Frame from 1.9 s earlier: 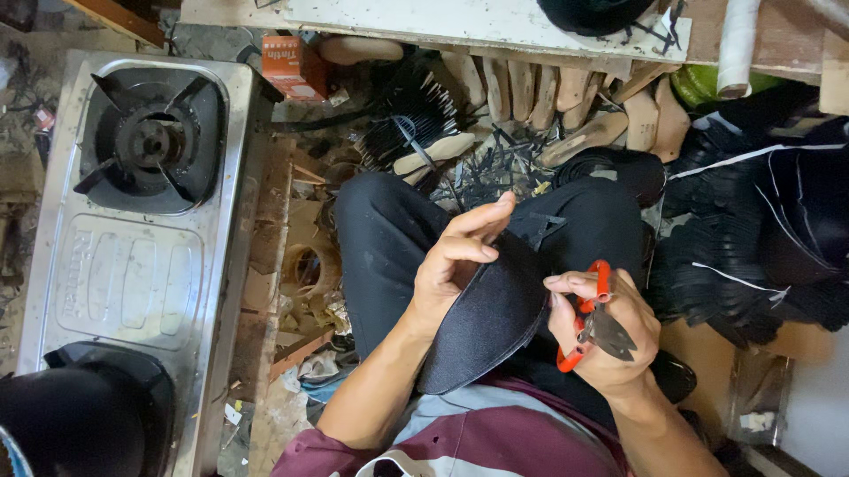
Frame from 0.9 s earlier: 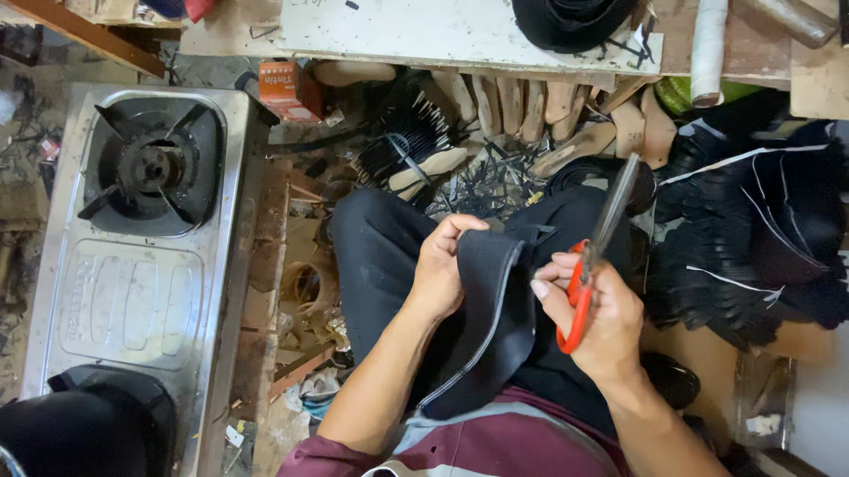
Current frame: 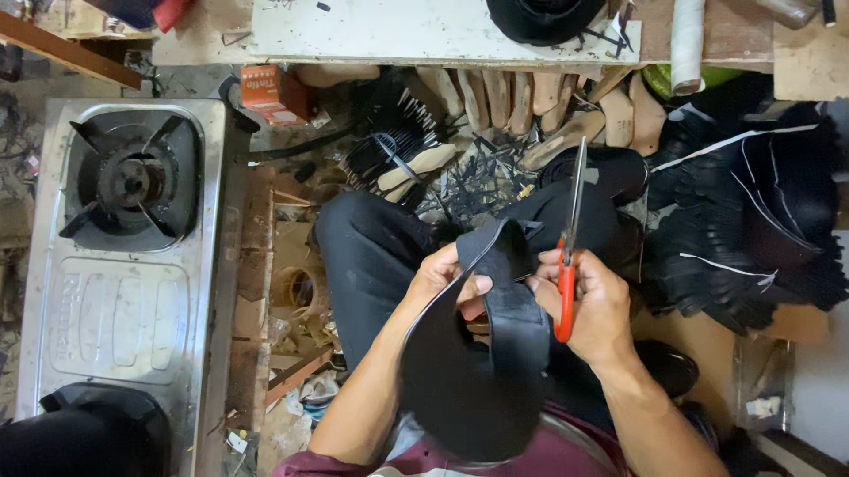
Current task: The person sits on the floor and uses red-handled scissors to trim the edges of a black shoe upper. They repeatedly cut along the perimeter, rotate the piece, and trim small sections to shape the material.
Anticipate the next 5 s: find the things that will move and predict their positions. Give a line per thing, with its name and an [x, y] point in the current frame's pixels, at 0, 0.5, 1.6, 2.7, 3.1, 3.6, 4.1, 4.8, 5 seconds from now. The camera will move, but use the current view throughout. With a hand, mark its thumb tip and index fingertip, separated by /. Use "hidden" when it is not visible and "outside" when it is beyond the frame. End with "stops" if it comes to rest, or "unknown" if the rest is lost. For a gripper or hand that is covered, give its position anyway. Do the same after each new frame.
red-handled scissors: [569, 254] [558, 308] [536, 301] [531, 310] [532, 311] [573, 358] [635, 255] [514, 406] [610, 293]
black shoe upper: [478, 344] [515, 283] [509, 290] [496, 302] [509, 286] [528, 261] [542, 260] [471, 307] [465, 311]
left hand: [489, 283]/[496, 250] [464, 269]/[460, 227] [477, 276]/[467, 259] [473, 278]/[452, 224] [482, 285]/[466, 238] [470, 267]/[454, 218] [482, 271]/[447, 194] [469, 238]/[456, 230] [472, 270]/[453, 259]
right hand: [536, 283]/[546, 262] [548, 332]/[561, 304] [535, 341]/[555, 307] [536, 341]/[551, 321] [530, 333]/[550, 323] [563, 331]/[576, 307] [618, 280]/[611, 269] [506, 431]/[502, 405] [543, 318]/[553, 309]

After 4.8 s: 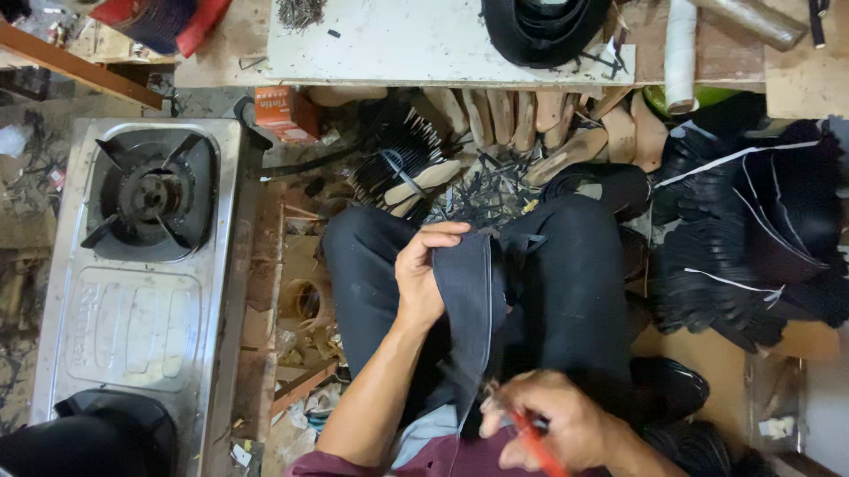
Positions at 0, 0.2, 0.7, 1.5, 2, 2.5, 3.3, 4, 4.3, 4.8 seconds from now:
red-handled scissors: [515, 417] [609, 306] [598, 315] [640, 340] [648, 253] [602, 282] [576, 258] [590, 221] [623, 194] [594, 193]
black shoe upper: [472, 318] [465, 321] [511, 339] [527, 323] [536, 259] [521, 247] [506, 255] [504, 232] [519, 245] [493, 256]
left hand: [470, 251]/[458, 243] [473, 282]/[454, 270] [503, 301]/[504, 297] [497, 313]/[500, 261] [492, 317]/[490, 237] [485, 300]/[479, 239] [482, 268]/[479, 242] [470, 257]/[480, 228] [473, 286]/[476, 234] [465, 250]/[459, 212]
right hand: [507, 442]/[503, 416] [544, 330]/[554, 321] [544, 304]/[578, 295] [573, 287]/[610, 282] [560, 291]/[588, 269] [538, 305]/[558, 289] [522, 295]/[542, 276] [538, 270]/[555, 248] [559, 231]/[573, 217] [531, 242]/[554, 219]

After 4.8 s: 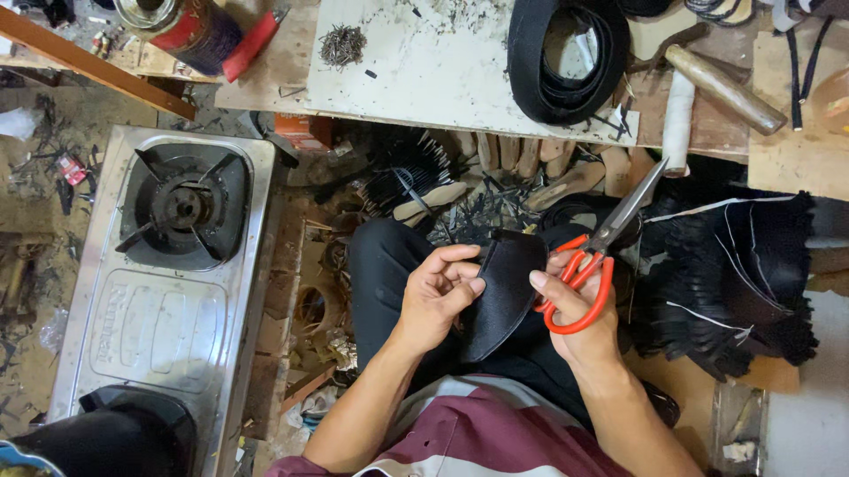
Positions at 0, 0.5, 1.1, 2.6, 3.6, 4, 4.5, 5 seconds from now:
red-handled scissors: [597, 245] [592, 236] [568, 255] [538, 247] [558, 265] [552, 261] [533, 270] [527, 271]
black shoe upper: [504, 291] [497, 295] [403, 179] [418, 291] [399, 146] [194, 164] [84, 108] outside
left hand: [479, 284]/[476, 250] [462, 268]/[470, 244] [443, 221]/[450, 208] [486, 263]/[475, 266] [385, 224]/[371, 194] [241, 247]/[211, 218] unknown
right hand: [538, 282]/[559, 263] [544, 269]/[557, 254] [533, 282]/[533, 277] [506, 276]/[526, 261] [534, 289]/[541, 283] [530, 286]/[543, 281] [516, 292]/[524, 284] [510, 293]/[523, 295]

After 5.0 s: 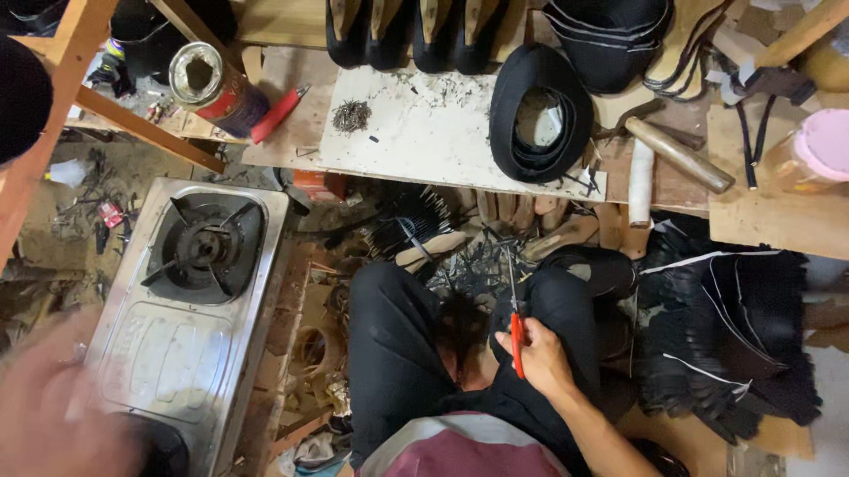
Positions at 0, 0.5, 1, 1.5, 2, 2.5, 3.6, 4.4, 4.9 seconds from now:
red-handled scissors: [515, 315] [514, 322] [510, 337] [556, 301] [531, 325] [545, 341] [519, 339] [515, 334] [518, 332]
black shoe upper: [540, 114] [540, 114] [461, 253] [476, 366] [424, 344] [436, 325] [462, 319] [465, 320] [452, 324]
left hand: [203, 317]/[172, 280] [524, 214]/[521, 170] [479, 256]/[479, 241] [483, 292]/[485, 278] [472, 335]/[456, 261] [450, 317]/[456, 251] [465, 301]/[442, 245] [471, 307]/[457, 250] [467, 309]/[451, 251]
right hand: [498, 336]/[512, 339] [499, 340]/[516, 337] [497, 340]/[513, 337] [521, 331]/[532, 314] [513, 358]/[531, 329] [541, 381]/[560, 332] [513, 366]/[533, 335] [509, 350]/[520, 339] [515, 353]/[516, 344]

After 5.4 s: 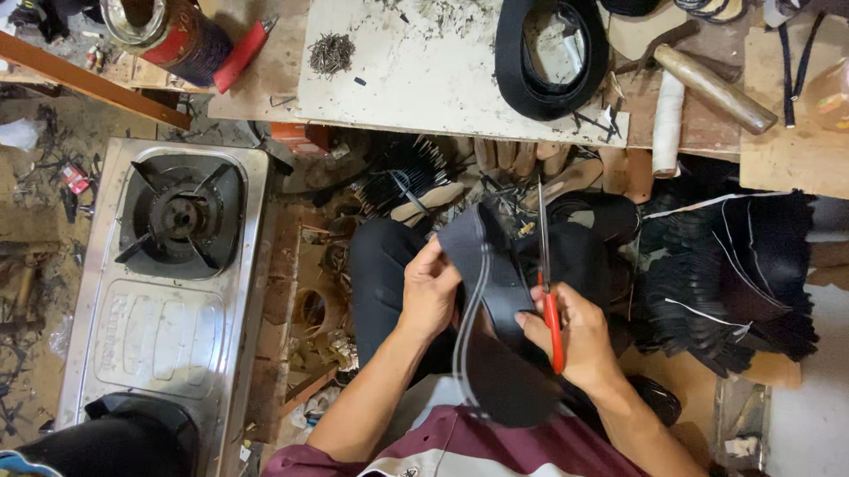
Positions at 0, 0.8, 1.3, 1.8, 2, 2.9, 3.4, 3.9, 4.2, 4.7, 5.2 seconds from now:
red-handled scissors: [548, 289] [542, 310] [542, 310] [540, 307] [540, 306] [540, 302] [554, 289] [564, 288] [568, 285] [567, 293] [570, 301]
black shoe upper: [494, 311] [461, 328] [462, 332] [473, 336] [474, 325] [411, 295] [419, 293] [436, 285] [414, 284] [410, 269] [407, 268]
left hand: [469, 263]/[466, 232] [469, 279]/[464, 239] [470, 286]/[472, 261] [477, 291]/[480, 259] [472, 294]/[474, 260] [457, 285]/[449, 231] [459, 298]/[459, 239] [455, 304]/[454, 238] [459, 299]/[460, 231] [453, 304]/[456, 231] [447, 310]/[459, 234]
right hand: [520, 321]/[535, 299] [541, 343]/[554, 306] [542, 336]/[550, 306] [543, 336]/[551, 304] [541, 332]/[550, 312] [528, 340]/[552, 303] [547, 327]/[578, 287] [560, 330]/[587, 282] [559, 324]/[590, 276] [567, 336]/[590, 283] [567, 344]/[591, 291]

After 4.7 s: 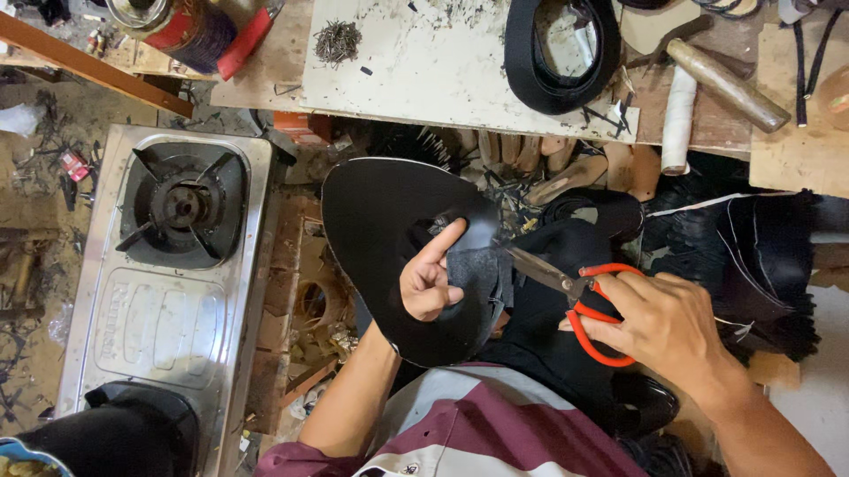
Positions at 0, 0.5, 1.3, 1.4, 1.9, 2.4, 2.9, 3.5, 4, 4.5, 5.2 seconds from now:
red-handled scissors: [573, 289] [575, 296] [577, 295] [578, 294] [583, 281] [545, 309] [546, 309] [541, 301] [533, 294] [562, 290] [534, 288]
black shoe upper: [414, 262] [412, 261] [417, 249] [418, 249] [394, 268] [418, 291] [475, 307] [480, 280] [476, 285] [452, 281] [464, 328]
left hand: [457, 298]/[462, 225] [451, 304]/[464, 228] [453, 301]/[468, 228] [455, 301]/[471, 227] [457, 278]/[455, 225] [457, 253]/[442, 210] [459, 259]/[449, 222] [464, 268]/[446, 208] [467, 274]/[450, 212] [454, 261]/[448, 211] [471, 264]/[466, 256]
right hand: [571, 332]/[597, 279] [572, 340]/[598, 287] [576, 337]/[601, 286] [579, 336]/[602, 286] [576, 317]/[594, 293] [538, 342]/[552, 313] [539, 341]/[556, 310] [553, 329]/[557, 301] [537, 318]/[545, 299] [548, 307]/[549, 292] [535, 319]/[547, 291]

